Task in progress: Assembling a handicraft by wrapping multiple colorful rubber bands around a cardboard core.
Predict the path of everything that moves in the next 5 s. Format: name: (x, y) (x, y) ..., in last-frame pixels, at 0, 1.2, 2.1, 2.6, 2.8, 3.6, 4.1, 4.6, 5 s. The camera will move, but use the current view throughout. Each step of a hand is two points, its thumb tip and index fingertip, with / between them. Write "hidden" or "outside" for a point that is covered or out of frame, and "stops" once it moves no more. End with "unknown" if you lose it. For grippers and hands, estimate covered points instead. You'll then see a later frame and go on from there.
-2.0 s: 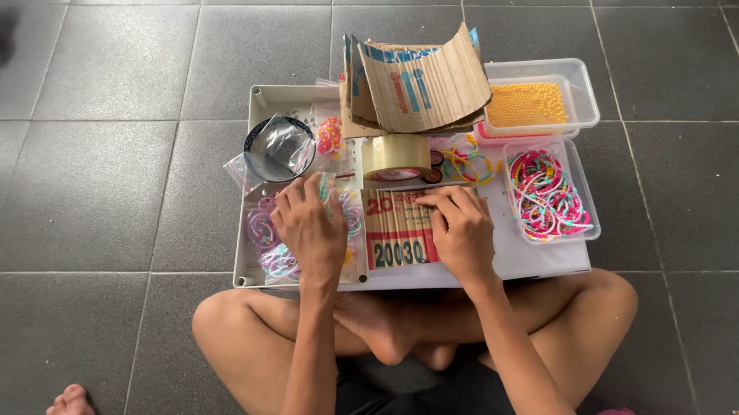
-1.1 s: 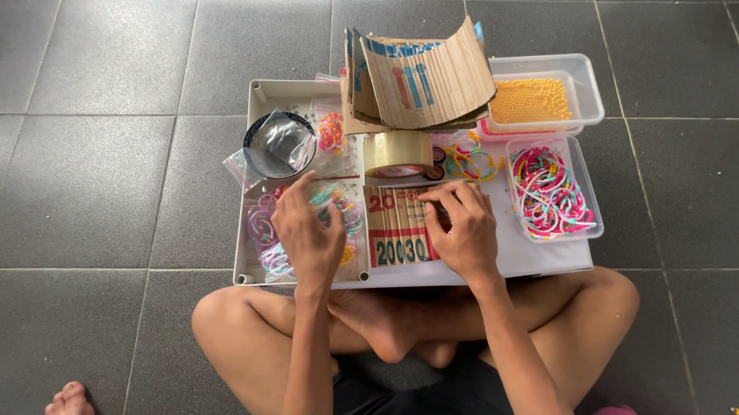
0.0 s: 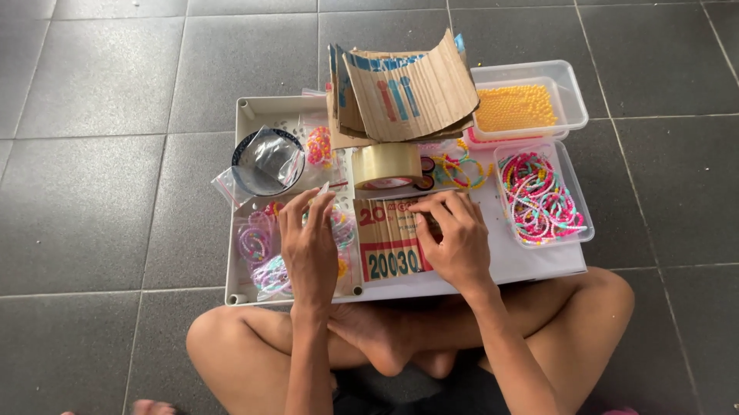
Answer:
small clear bag of multicolored bands: (339, 228) (339, 228) (339, 228) (339, 228) (338, 229) (427, 245) (413, 239) (416, 236) (418, 245)
left hand: (330, 209)/(334, 190) (312, 211)/(316, 208) (305, 217)/(321, 205) (332, 215)/(329, 219) (326, 210)/(332, 212) (419, 224)/(412, 214) (377, 222)/(385, 202) (384, 218)/(382, 200) (402, 227)/(389, 200)
right hand: (419, 214)/(412, 212) (417, 215)/(410, 213) (418, 213)/(411, 212) (418, 215)/(413, 213) (417, 216)/(412, 213) (442, 213)/(419, 202) (413, 228)/(416, 208) (421, 220)/(422, 192) (411, 224)/(416, 210)

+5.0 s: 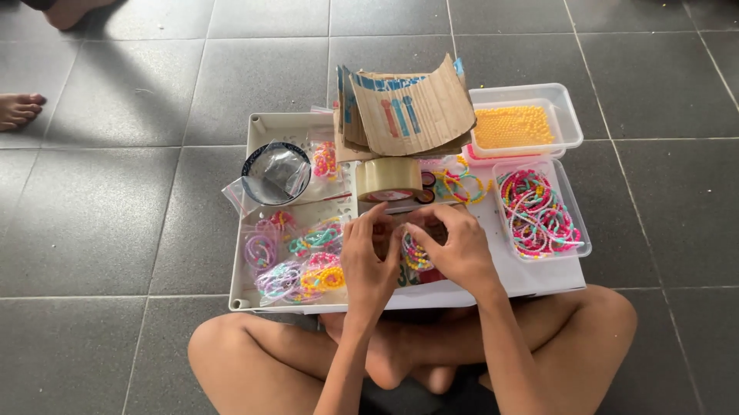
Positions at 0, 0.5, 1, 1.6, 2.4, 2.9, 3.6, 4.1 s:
left hand: (401, 230)/(388, 204) (400, 223)/(395, 242) (406, 226)/(387, 247) (404, 230)/(393, 243) (400, 224)/(401, 232) stops
right hand: (409, 228)/(414, 214) (409, 228)/(409, 218) (408, 231)/(417, 234) stops

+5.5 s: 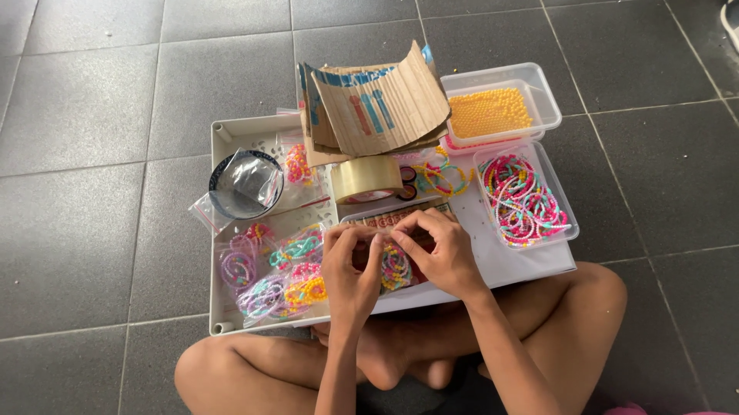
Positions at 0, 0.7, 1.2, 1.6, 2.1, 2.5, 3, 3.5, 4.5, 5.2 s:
left hand: (383, 235)/(384, 240) (380, 235)/(382, 236) (376, 233)/(378, 242) (380, 235)/(379, 241) (380, 248)/(381, 244) stops
right hand: (395, 235)/(398, 238) (394, 235)/(398, 237) (397, 235)/(399, 236) (394, 236)/(396, 234) (393, 241)/(397, 235) (393, 239)/(397, 234) (391, 235)/(395, 230) (394, 243)/(396, 238) (400, 247)/(395, 243) (401, 249)/(396, 242)

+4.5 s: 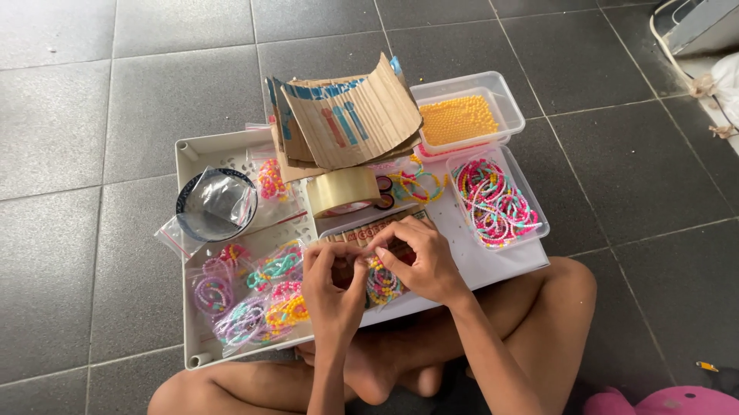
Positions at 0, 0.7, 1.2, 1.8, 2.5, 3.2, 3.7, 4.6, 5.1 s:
left hand: (364, 261)/(361, 254) (362, 258)/(353, 246) (362, 262)/(354, 249) (361, 263)/(355, 253) (362, 257)/(354, 249) (362, 256)/(351, 246) stops

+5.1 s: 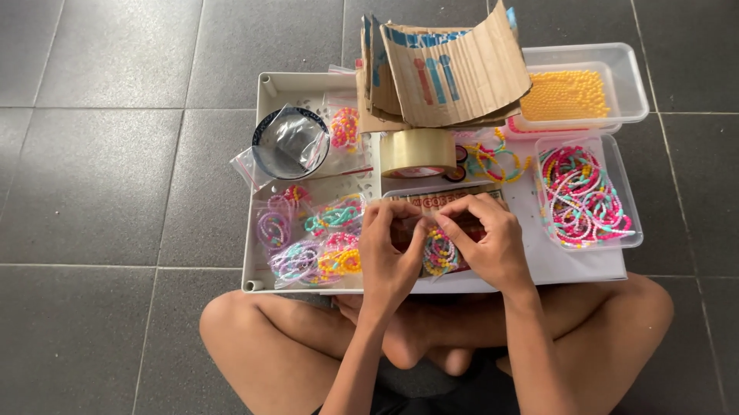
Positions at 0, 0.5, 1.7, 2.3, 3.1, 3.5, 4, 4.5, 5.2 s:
left hand: (427, 222)/(419, 216) (427, 221)/(420, 218) (432, 223)/(427, 216) (431, 224)/(429, 217) (434, 226)/(428, 221) (436, 225)/(430, 223) (434, 227)/(432, 221) (437, 218)/(442, 218) (436, 216)/(439, 212)

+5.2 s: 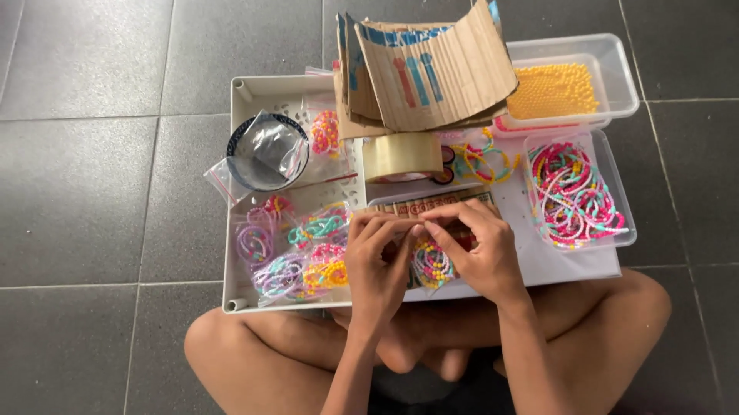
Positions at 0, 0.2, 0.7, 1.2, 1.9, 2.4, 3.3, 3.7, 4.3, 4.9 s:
small clear bag of multicolored bands: (431, 259) (433, 259) (434, 258) (433, 262) (430, 263) (426, 257) (451, 230) (452, 233) (455, 238) (442, 237)
left hand: (423, 225)/(425, 221) (425, 230)/(417, 221) (419, 229)/(419, 227) (416, 233)/(416, 232) (413, 231)/(413, 232) (415, 225)/(407, 215) (410, 230)/(413, 221) (411, 230)/(418, 224) (396, 223)/(389, 211) (391, 228)/(387, 215)
right hand: (428, 228)/(426, 221) (430, 227)/(431, 220) (433, 225)/(433, 218) (430, 230)/(431, 226) (430, 236)/(435, 231) (432, 222)/(440, 224) (443, 220)/(450, 201) (445, 218)/(458, 198) (446, 222)/(437, 216) (411, 239)/(428, 216)

